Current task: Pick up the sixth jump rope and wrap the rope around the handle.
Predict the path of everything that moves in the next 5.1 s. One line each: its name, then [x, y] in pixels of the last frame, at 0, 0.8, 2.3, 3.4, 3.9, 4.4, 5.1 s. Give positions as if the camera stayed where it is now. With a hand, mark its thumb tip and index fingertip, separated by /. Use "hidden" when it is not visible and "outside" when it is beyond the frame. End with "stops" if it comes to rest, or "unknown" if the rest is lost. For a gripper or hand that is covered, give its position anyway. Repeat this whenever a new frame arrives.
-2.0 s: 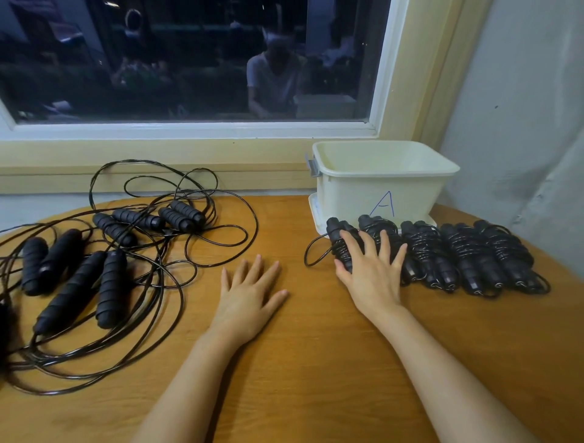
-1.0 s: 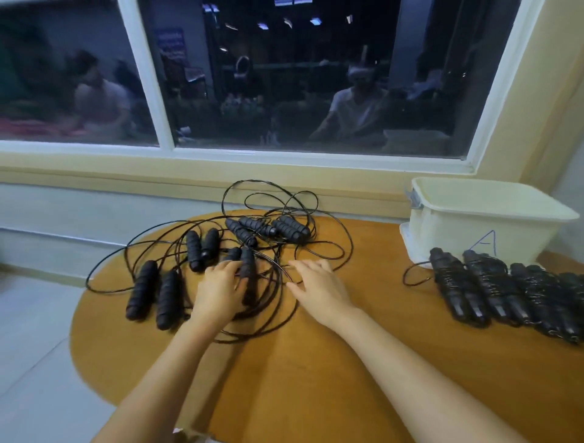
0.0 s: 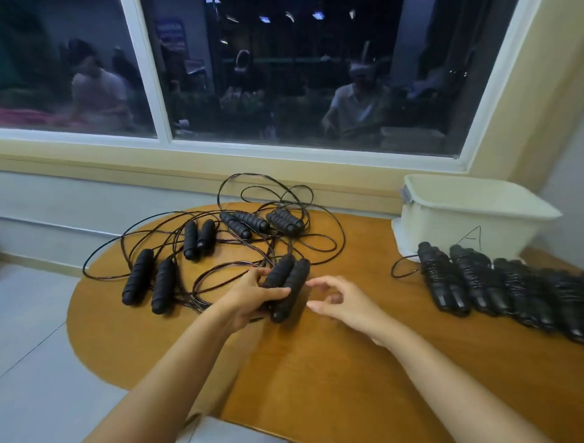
black jump rope with foam handles: [284, 286] [374, 347] [374, 343] [349, 331] [346, 323] [349, 310] [348, 315]
left hand: [289, 291]/[276, 270] [369, 369]/[368, 311] [357, 358]/[369, 323] [361, 370]/[337, 314] [329, 338]/[336, 310] [339, 322]/[339, 296] [368, 353]/[339, 299]
right hand: [303, 301]/[302, 278] [410, 342]/[405, 328] [443, 355]/[432, 337] [346, 410]/[347, 385] [442, 382]/[457, 396] [453, 389]/[454, 369] [349, 414]/[359, 393]

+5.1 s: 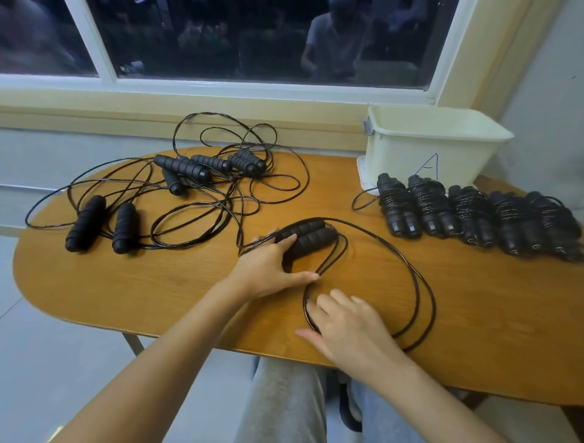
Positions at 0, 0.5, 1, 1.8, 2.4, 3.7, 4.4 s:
black jump rope with foam handles: [299, 241] [290, 234] [302, 236] [283, 241] [308, 246] [301, 238] [316, 262]
left hand: [318, 274]/[295, 230] [261, 162]/[276, 177] [306, 255]/[300, 212] [257, 187]/[268, 201] [248, 200]/[258, 198] [309, 259]/[299, 227] [308, 282]/[311, 260]
right hand: [296, 324]/[310, 309] [327, 289]/[339, 287] [366, 276]/[366, 232] [310, 257]/[288, 227] [312, 270]/[291, 235] [364, 251]/[364, 229] [404, 241]/[396, 257]

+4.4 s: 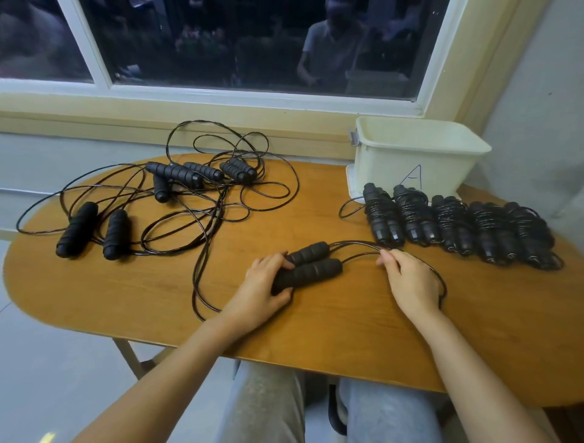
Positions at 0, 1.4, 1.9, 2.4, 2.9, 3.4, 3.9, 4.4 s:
black jump rope with foam handles: [301, 269] [280, 245] stops
left hand: [293, 289]/[296, 267] [272, 253]/[276, 237] [287, 277]/[275, 240] [268, 265]/[275, 241] [266, 257]/[275, 241] [279, 302]/[276, 240] [279, 302]/[276, 240] [277, 271]/[276, 239]
right hand: [386, 249]/[379, 264] [289, 299]/[300, 297] [268, 303]/[274, 291] [287, 276]/[288, 267] [286, 292]/[281, 280] [316, 274]/[317, 257] [326, 264]/[346, 252] [331, 265]/[342, 252]

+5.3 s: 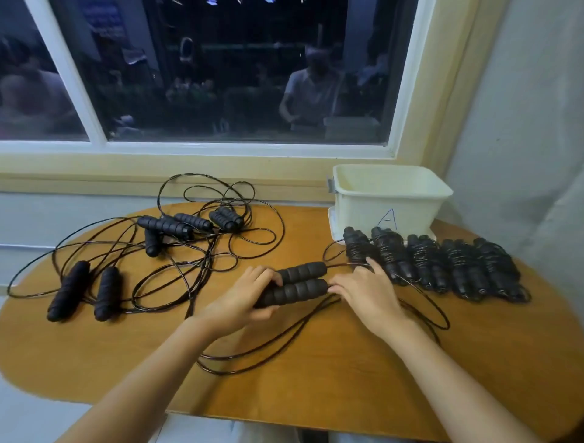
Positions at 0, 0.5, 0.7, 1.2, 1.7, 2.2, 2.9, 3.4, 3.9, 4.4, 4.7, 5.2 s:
black jump rope with foam handles: [290, 285] [290, 308] [289, 308] [271, 273] [269, 273] [268, 273] [270, 273] [269, 270] [273, 254] [279, 254] [293, 243] [308, 257]
left hand: [279, 306]/[282, 285] [281, 323]/[282, 293] [278, 323]/[281, 284] [261, 287]/[264, 262] [257, 286]/[263, 267] [273, 294]/[264, 268] [257, 292]/[262, 262] [259, 285]/[259, 255] [255, 271]/[260, 240] [259, 280]/[252, 245] [270, 272]/[269, 238] [309, 283]/[302, 238]
right hand: [325, 286]/[330, 287] [334, 305]/[331, 276] [334, 297]/[331, 283] [325, 270]/[320, 264] [316, 300]/[325, 301] [259, 331]/[267, 323] [293, 316]/[302, 314] [301, 309]/[307, 308] [326, 277]/[326, 289] [294, 236]/[304, 255] [300, 271]/[291, 274] [303, 280]/[301, 262]

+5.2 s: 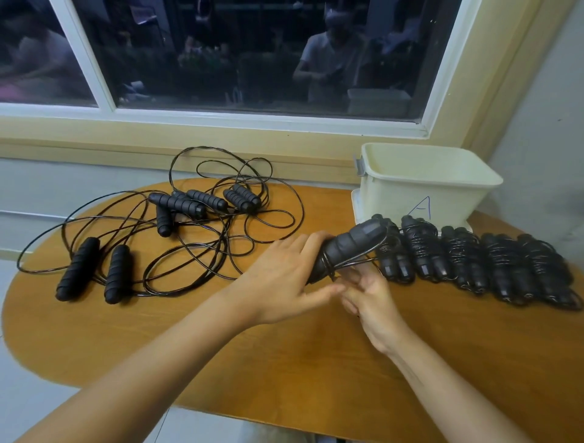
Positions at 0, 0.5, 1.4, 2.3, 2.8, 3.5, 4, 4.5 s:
black jump rope with foam handles: [339, 251] [325, 253] [324, 273] [323, 254] [299, 235] [308, 272] [300, 253] [320, 254]
left hand: [343, 283]/[334, 229] [329, 275]/[321, 233] [311, 293]/[299, 242] [337, 283]/[312, 231] [309, 254]/[293, 213] [302, 295]/[287, 261] [308, 268]/[287, 234] [331, 273]/[305, 260]
right hand: [332, 277]/[330, 255] [337, 295]/[330, 303] [323, 236]/[326, 255] [321, 277]/[314, 291] [348, 298]/[349, 313] [305, 250]/[318, 262] [321, 285]/[317, 299] [319, 275]/[327, 268]

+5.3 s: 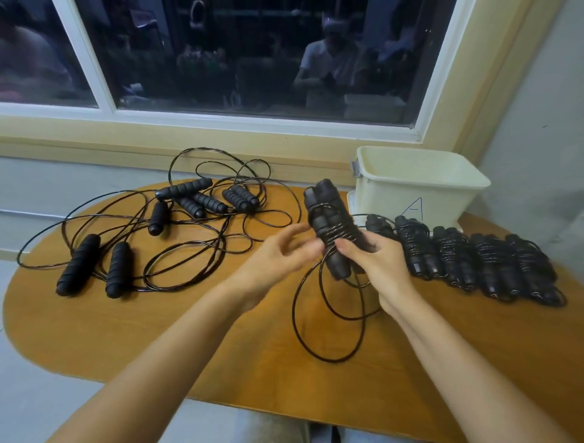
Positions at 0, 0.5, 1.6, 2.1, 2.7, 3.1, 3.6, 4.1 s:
black jump rope with foam handles: [332, 227] [342, 257] [345, 248] [345, 243] [356, 245] [345, 244] [352, 256] [350, 251]
left hand: [319, 242]/[316, 228] [339, 304]/[320, 239] [328, 257]/[329, 245] [334, 258]/[334, 241] [332, 261]/[336, 246] [326, 254]/[331, 237] [335, 264]/[339, 240] [328, 260]/[331, 230]
right hand: [335, 241]/[336, 233] [336, 268]/[337, 258] [351, 251]/[357, 230] [327, 268]/[356, 231] [349, 256]/[363, 227] [350, 256]/[345, 241] [351, 226]/[346, 227] [366, 215]/[341, 214]

